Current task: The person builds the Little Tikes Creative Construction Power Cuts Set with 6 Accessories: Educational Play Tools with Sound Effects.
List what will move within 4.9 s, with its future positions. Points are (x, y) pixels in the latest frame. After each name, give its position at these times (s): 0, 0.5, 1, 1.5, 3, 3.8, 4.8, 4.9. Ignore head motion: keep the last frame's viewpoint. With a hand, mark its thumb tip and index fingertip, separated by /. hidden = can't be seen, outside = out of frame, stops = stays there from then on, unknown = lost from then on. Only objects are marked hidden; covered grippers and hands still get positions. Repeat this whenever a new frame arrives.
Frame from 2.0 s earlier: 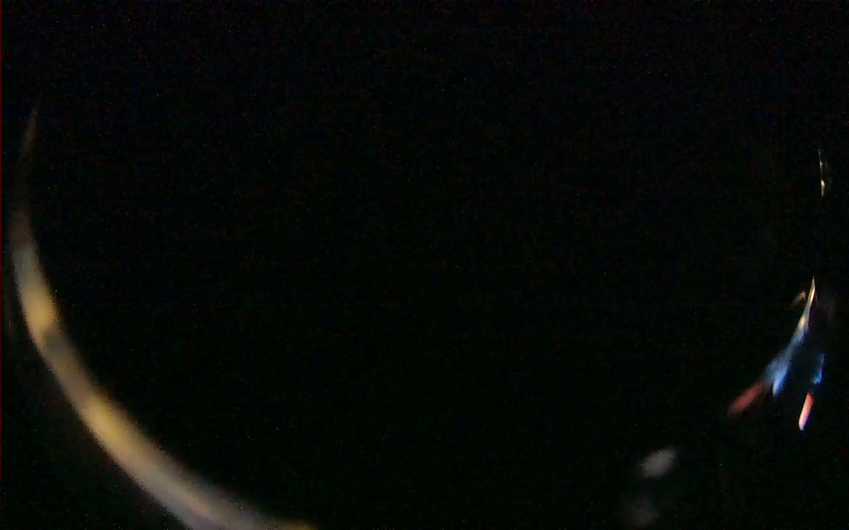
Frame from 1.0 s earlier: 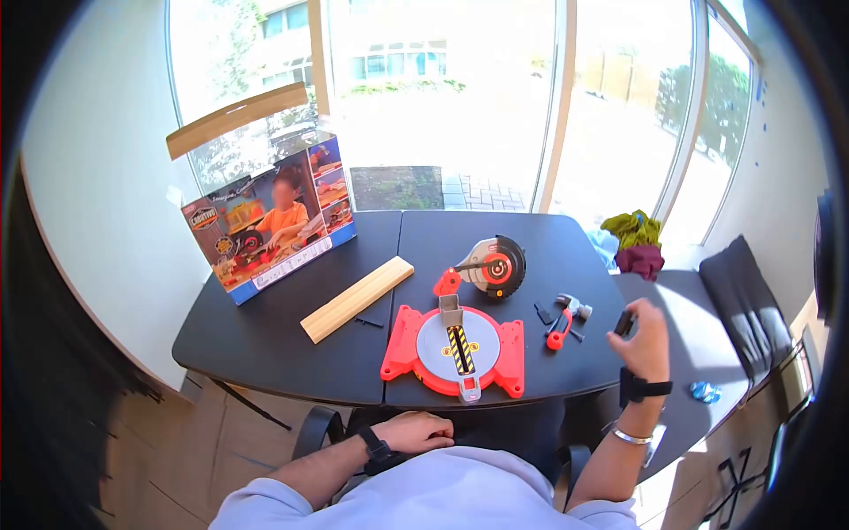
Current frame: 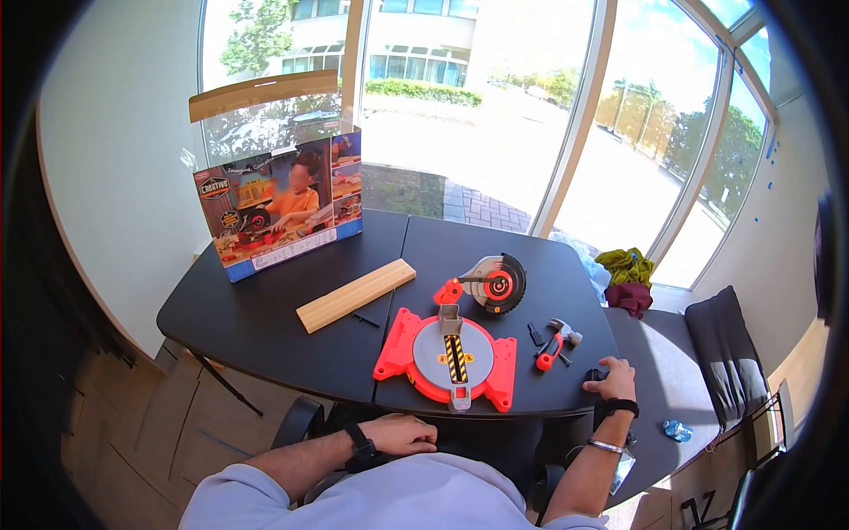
black plastic case: (596, 376) (614, 374) stops
right hand: (586, 386)/(602, 362) (579, 350)/(595, 333) (475, 433)/(487, 425) (451, 442)/(464, 437) (457, 438)/(468, 434) stops

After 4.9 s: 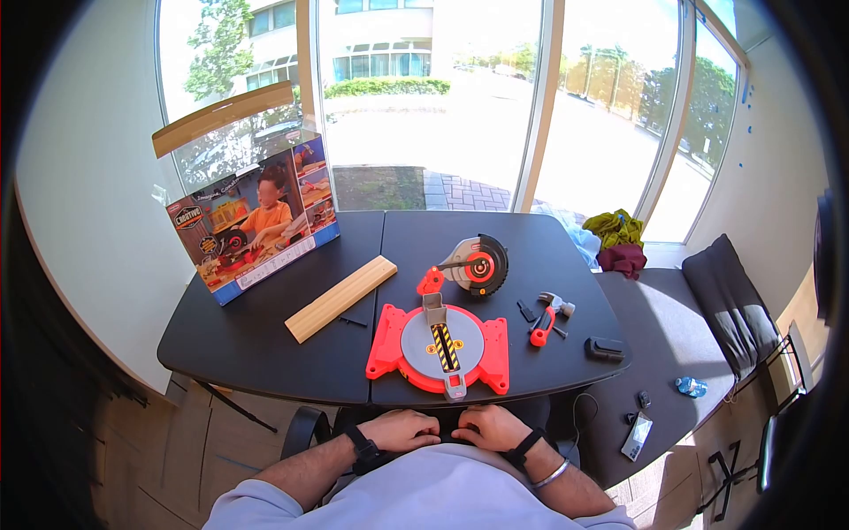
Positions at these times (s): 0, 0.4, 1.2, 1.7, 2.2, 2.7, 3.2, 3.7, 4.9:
small black fence piece: (353, 322) (353, 322) (353, 322) (355, 323) (350, 320) (400, 309) (451, 346) (466, 352) (411, 325)
left hand: (438, 439)/(432, 433) (439, 441)/(438, 434) (359, 317)/(356, 302) (352, 327)/(356, 311) (343, 316)/(350, 313) (397, 305)/(405, 279) (457, 352)/(456, 337) (466, 357)/(470, 337) (397, 317)/(396, 313)
right hand: (453, 433)/(463, 427) (457, 434)/(469, 428) (543, 383)/(560, 387) (543, 328)/(562, 333) (550, 328)/(566, 333) (516, 334)/(532, 326) (482, 361)/(468, 348) (474, 360)/(478, 346) (456, 373)/(458, 359)

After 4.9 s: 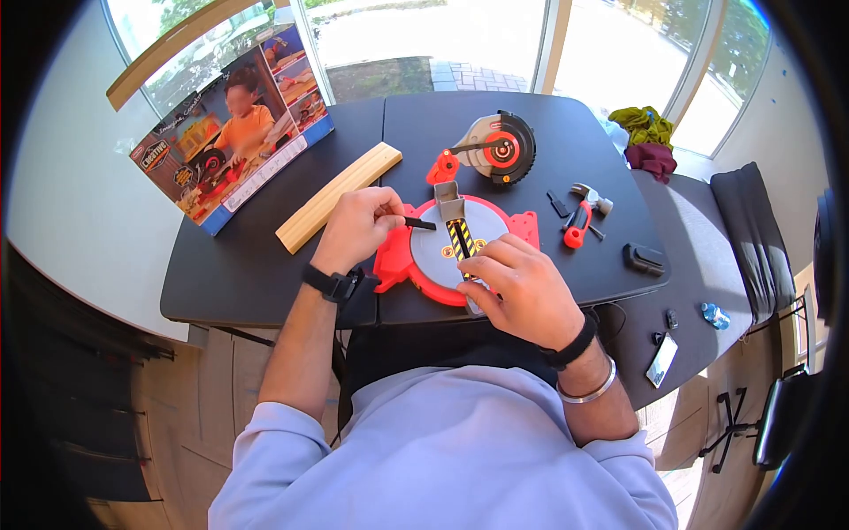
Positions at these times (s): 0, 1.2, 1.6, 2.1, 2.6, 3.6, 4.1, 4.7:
small black fence piece: (557, 204) (557, 204) (557, 204) (557, 204) (558, 199) (560, 209) (517, 210) (513, 219)
left hand: (395, 215)/(394, 211) (400, 224)/(394, 228) (415, 233)/(395, 231) (417, 228)/(393, 229) (418, 228)/(395, 227) (418, 227)/(399, 224) stops
right hand: (466, 285)/(468, 267) (493, 264)/(502, 255) (498, 262)/(505, 250) (550, 224)/(559, 197) (548, 226)/(556, 210) (571, 207)/(565, 201) (537, 210)/(531, 201) (537, 215)/(529, 215)

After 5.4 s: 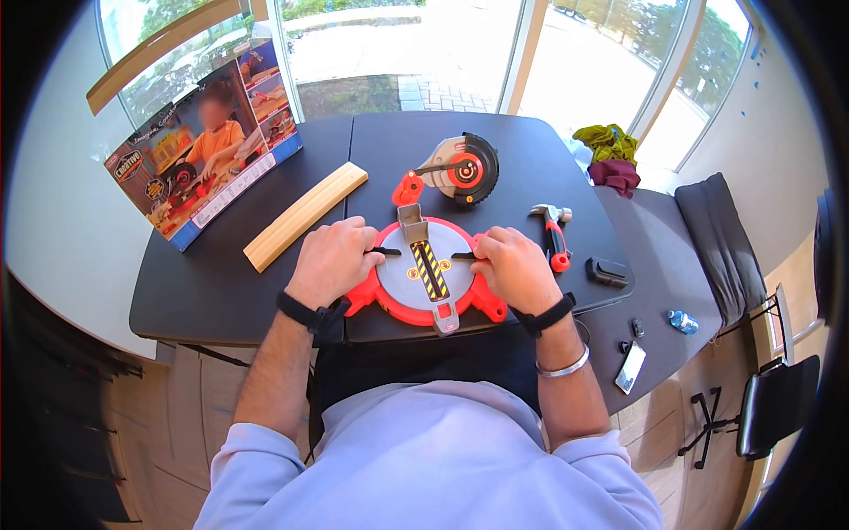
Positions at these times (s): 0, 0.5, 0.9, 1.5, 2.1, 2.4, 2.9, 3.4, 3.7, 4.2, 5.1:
small black fence piece: (385, 250) (386, 246) (387, 248) (388, 247) (380, 241) (381, 233) (381, 233) (395, 227) (396, 227) (398, 221) (405, 220)
small black fence piece: (468, 256) (473, 249) (478, 243) (478, 243) (478, 243) (478, 243) (478, 243) (488, 217) (488, 217) (491, 219) (482, 220)
red toy saw base with gray turntable: (426, 268) (426, 268) (426, 262) (423, 261) (425, 254) (427, 251) (427, 248) (441, 239) (442, 238) (446, 235) (439, 240)
left hand: (379, 256)/(357, 253) (378, 248)/(358, 247) (379, 245)/(359, 246) (380, 243)/(360, 242) (377, 254)/(362, 233) (356, 286)/(365, 227) (346, 282)/(357, 224) (369, 288)/(379, 206) (381, 283)/(378, 200) (383, 277)/(381, 195) (424, 154)/(424, 118)
right hand: (479, 264)/(483, 254) (445, 308)/(439, 269) (447, 312)/(432, 309) (443, 313)/(434, 308) (442, 305)/(434, 305) (451, 305)/(449, 292) (457, 304)/(458, 293) (414, 311)/(430, 285) (415, 305)/(430, 284) (443, 302)/(455, 287) (542, 191)/(560, 193)

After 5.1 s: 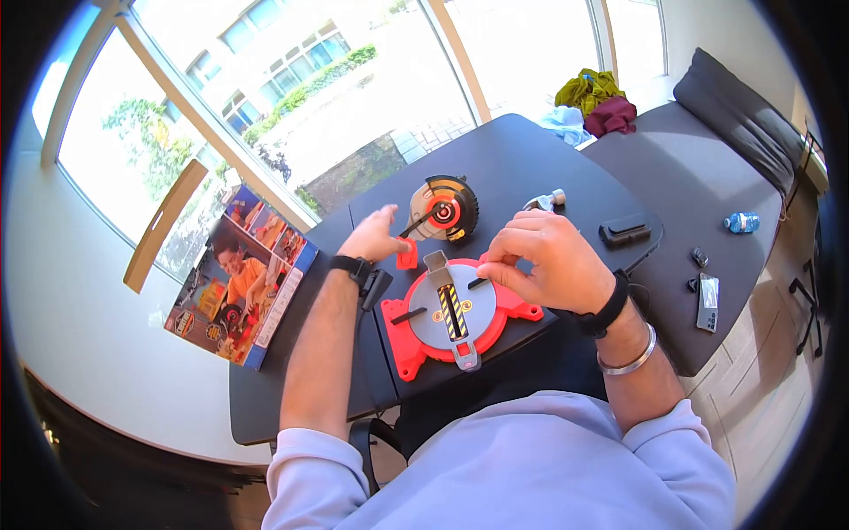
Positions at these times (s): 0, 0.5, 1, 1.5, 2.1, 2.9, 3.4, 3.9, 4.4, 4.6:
toy saw blade head with handle: (444, 209) (435, 203) (471, 197) (451, 239) (410, 269) (430, 278) stops
left hand: (410, 245)/(397, 210) (415, 238)/(398, 229) (445, 234)/(446, 213) (447, 252)/(458, 227) (421, 252)/(434, 251) (412, 234)/(442, 236) (435, 240)/(451, 247) (439, 241)/(445, 252) (444, 248)/(459, 248) (445, 252)/(456, 251)
right hand: (484, 270)/(504, 261) (512, 240)/(531, 236) (512, 249)/(545, 142) (508, 245)/(493, 185) (469, 262)/(465, 229) (458, 258)/(472, 242) (460, 259)/(478, 245) (463, 259)/(476, 247) (463, 253)/(476, 239) (465, 251)/(478, 239)

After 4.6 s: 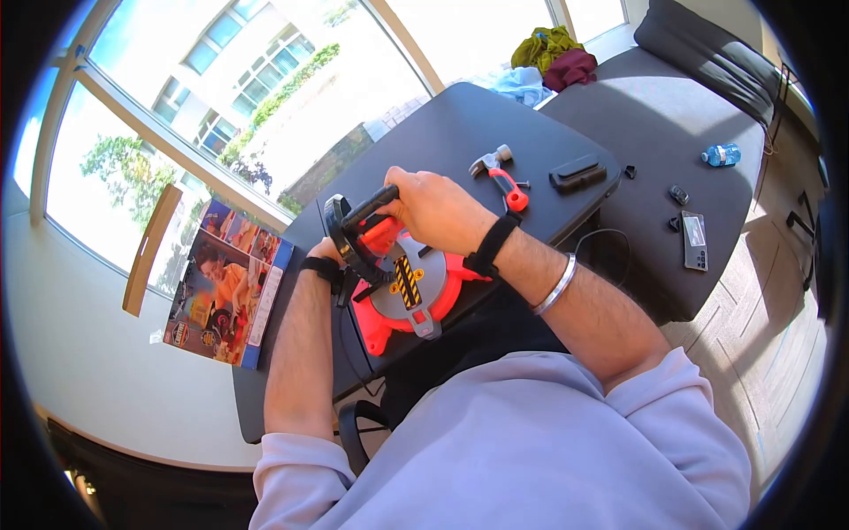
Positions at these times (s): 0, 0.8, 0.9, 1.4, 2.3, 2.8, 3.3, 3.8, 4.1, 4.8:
toy saw blade head with handle: (354, 240) (369, 240) (369, 239) (382, 230) (355, 238) (339, 244) (346, 251) (372, 266) (381, 267) (386, 266)
left hand: (377, 212)/(392, 210) (379, 246)/(374, 231) (383, 245)/(379, 227) (384, 234)/(376, 214) (375, 300)/(358, 281) (377, 301)/(358, 284) stops
right hand: (382, 204)/(395, 189) (396, 203)/(399, 196) (399, 202)/(400, 196) (398, 191)/(398, 188) (399, 199)/(386, 166) (382, 219)/(358, 201) (383, 225)/(369, 215) (413, 265)/(418, 260) (420, 270)/(425, 266) (429, 272)/(430, 270)

